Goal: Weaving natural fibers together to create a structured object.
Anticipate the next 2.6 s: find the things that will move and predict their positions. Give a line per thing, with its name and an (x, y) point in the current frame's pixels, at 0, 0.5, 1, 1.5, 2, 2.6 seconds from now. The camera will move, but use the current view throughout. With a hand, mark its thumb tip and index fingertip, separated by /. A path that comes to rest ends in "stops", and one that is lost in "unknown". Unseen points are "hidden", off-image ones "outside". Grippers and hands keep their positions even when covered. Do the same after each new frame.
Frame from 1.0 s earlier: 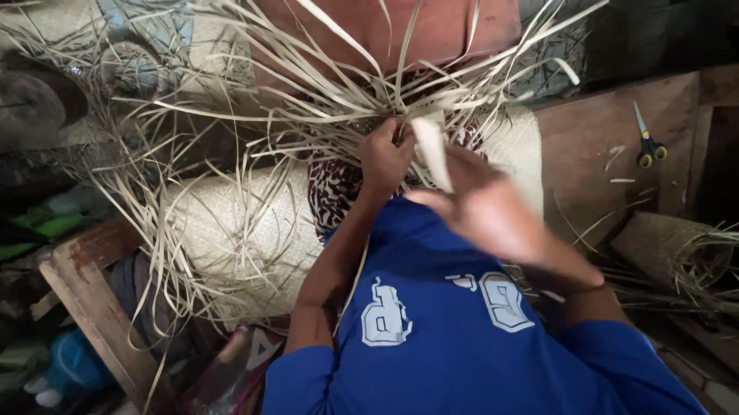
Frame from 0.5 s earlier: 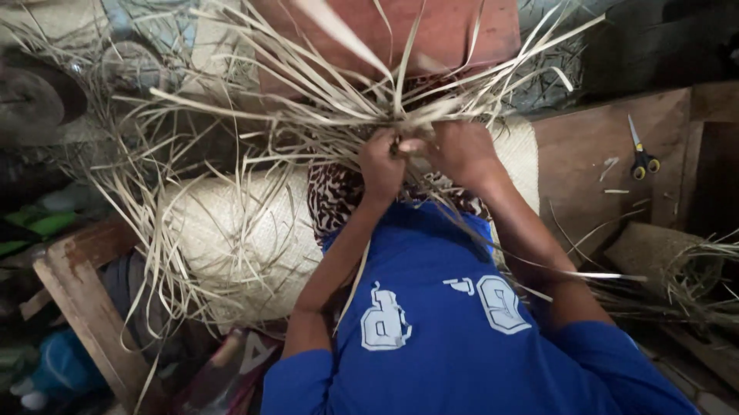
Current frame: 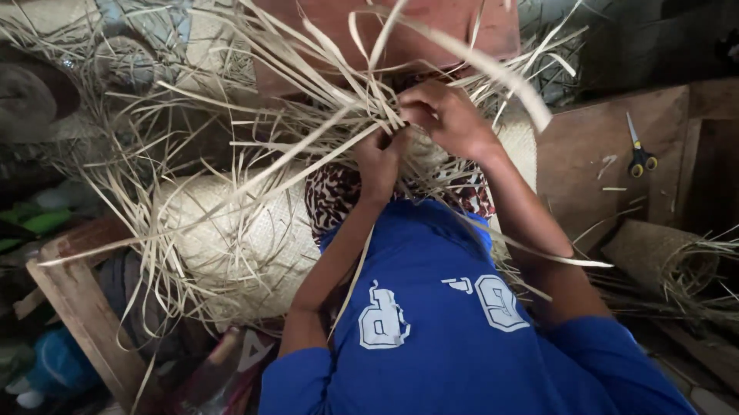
partly woven straw basket with loose strands: (416, 141) (420, 141) (413, 141) (415, 142) (418, 104) (413, 33)
left hand: (412, 117)/(408, 140) (415, 119)/(405, 139) (416, 108)/(404, 135) (414, 106)/(410, 125) (416, 90)/(411, 81) (383, 62)/(374, 33)
right hand: (405, 115)/(395, 97) (415, 126)/(408, 118) (411, 142)/(406, 134) (415, 166)/(418, 97) (411, 158)/(468, 86) (415, 96)/(465, 39)

